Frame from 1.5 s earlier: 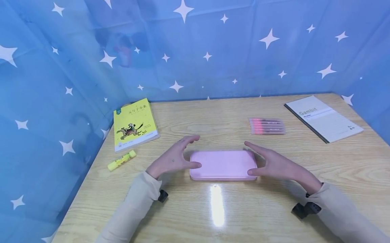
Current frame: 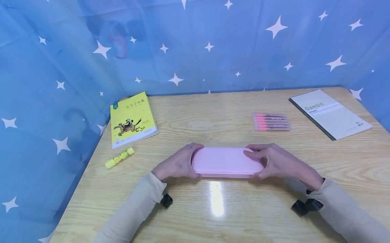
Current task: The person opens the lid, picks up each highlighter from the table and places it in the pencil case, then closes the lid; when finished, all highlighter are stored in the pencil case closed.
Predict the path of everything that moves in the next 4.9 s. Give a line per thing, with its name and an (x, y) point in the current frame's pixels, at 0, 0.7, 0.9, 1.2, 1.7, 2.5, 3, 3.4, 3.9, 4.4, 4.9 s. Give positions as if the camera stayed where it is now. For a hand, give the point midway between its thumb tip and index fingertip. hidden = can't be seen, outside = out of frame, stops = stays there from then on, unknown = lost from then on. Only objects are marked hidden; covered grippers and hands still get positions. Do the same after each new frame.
pink pencil case: (227, 163) (227, 166) (226, 166) (226, 165) (227, 156) stops
pink highlighter: (273, 129) (273, 129) (273, 129) (273, 129) (273, 129) (273, 129) (273, 129) (273, 131) (276, 133) (274, 120) (249, 136)
left hand: (207, 162) (208, 163) (207, 162) (203, 157) stops
right hand: (252, 165) (254, 163) (255, 159) (259, 146) (262, 141) (267, 134) (294, 124) (294, 129) (292, 134) (296, 124) (273, 136)

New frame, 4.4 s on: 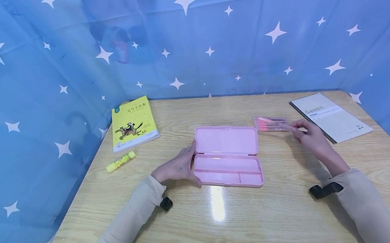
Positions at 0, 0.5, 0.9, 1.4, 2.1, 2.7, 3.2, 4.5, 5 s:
pink highlighter: (275, 123) (250, 139) (239, 164) (239, 166) stops
pink highlighter: (272, 130) (272, 130) (272, 130) (272, 130) (272, 130) (272, 130) (274, 130) (268, 120) (243, 146)
right hand: (297, 127) (274, 139) (255, 162) (256, 165) (264, 155) (294, 124) (291, 128) (288, 123) (260, 146)

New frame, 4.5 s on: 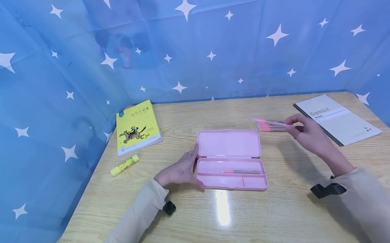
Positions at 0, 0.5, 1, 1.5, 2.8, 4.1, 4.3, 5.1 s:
pink highlighter: (271, 122) (245, 149) (239, 166) stops
pink highlighter: (275, 130) (275, 130) (275, 130) (275, 130) (275, 130) (276, 131) (273, 124) (241, 161)
right hand: (291, 125) (263, 149) (256, 165) (259, 166) (282, 129) (296, 128) (296, 125) (259, 154)

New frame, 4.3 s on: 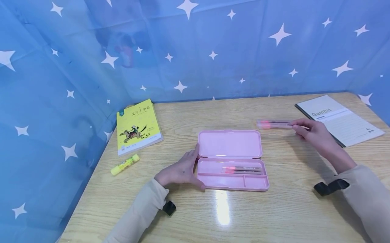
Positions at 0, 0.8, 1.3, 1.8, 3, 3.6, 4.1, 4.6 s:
pink highlighter: (275, 125) (242, 162) stops
pink highlighter: (276, 128) (276, 128) (276, 128) (276, 128) (276, 127) (276, 130) (275, 125) (262, 129)
right hand: (297, 126) (261, 155) (258, 159) (258, 160) (296, 124) (294, 131) (295, 126) (284, 131)

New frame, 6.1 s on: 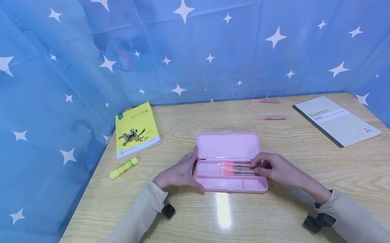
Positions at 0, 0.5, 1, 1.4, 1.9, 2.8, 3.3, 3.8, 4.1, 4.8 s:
pink highlighter: (270, 118) (270, 118) (270, 118) (270, 118) (270, 117) (270, 119) (267, 117) (245, 130) (236, 143) (222, 178)
right hand: (259, 169) (263, 155) (279, 126) (287, 120) (289, 115) (288, 118) (285, 118) (267, 131) (254, 144) (241, 177)

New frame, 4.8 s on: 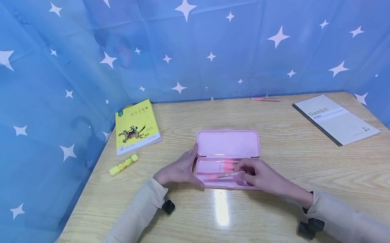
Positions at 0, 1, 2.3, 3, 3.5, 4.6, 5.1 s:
right hand: (241, 175) (241, 185) (247, 162) (270, 123) (279, 110) (284, 97) (283, 101)

